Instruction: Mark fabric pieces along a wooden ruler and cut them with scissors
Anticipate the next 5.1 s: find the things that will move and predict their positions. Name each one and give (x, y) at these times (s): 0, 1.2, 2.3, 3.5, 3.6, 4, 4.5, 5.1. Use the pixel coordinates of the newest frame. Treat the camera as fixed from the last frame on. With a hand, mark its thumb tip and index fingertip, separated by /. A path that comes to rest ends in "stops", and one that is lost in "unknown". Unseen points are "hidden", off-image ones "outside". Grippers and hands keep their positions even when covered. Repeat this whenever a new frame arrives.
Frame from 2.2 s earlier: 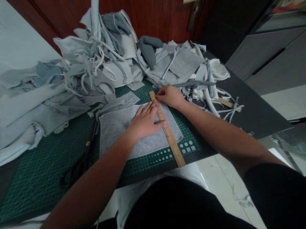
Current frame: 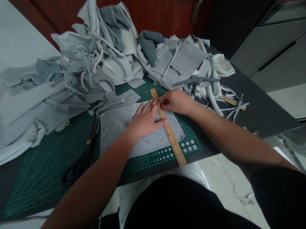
left hand: (166, 120)/(159, 102) (171, 131)/(159, 103) stops
right hand: (161, 105)/(162, 106) (171, 125)/(172, 125) (177, 129)/(176, 129) (176, 134)/(175, 135) (178, 138)/(177, 138) (186, 142)/(183, 144) (167, 111)/(168, 111) (165, 113)/(166, 114)

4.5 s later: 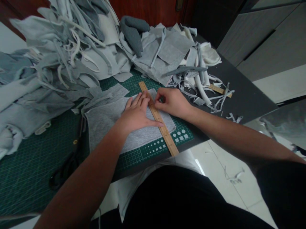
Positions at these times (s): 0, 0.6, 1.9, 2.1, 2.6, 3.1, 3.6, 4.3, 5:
right hand: (156, 104)/(157, 103) (155, 106)/(155, 108) (174, 138)/(174, 141) (176, 136)/(176, 137) (160, 114)/(159, 114) stops

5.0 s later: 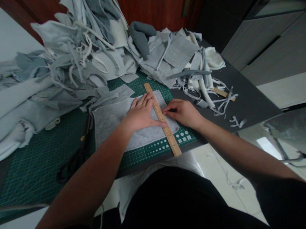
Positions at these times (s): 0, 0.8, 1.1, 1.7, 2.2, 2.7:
wooden ruler: (162, 118) (164, 118) (165, 118) (164, 117) (156, 119) (154, 117)
small pink tailor's chalk: hidden (172, 130) (174, 134) (172, 130) (178, 119) (168, 85)
left hand: (165, 124)/(156, 99) (166, 125)/(155, 97) (166, 124)/(155, 97) (166, 124)/(156, 97) (158, 117)/(156, 104) (148, 115)/(154, 101)
right hand: (166, 113)/(163, 114) (173, 128)/(170, 130) (176, 135)/(172, 136) (173, 131)/(171, 132) (177, 122)/(177, 121) (168, 85)/(165, 85)

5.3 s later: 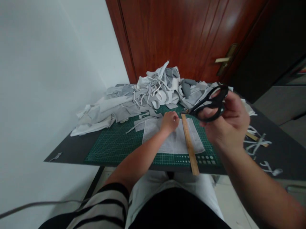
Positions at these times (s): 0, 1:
black scissors: (205, 106) (197, 153)
left hand: (181, 117)/(181, 119) (203, 135)/(198, 137)
right hand: (204, 109)/(212, 97) (190, 172)/(190, 171)

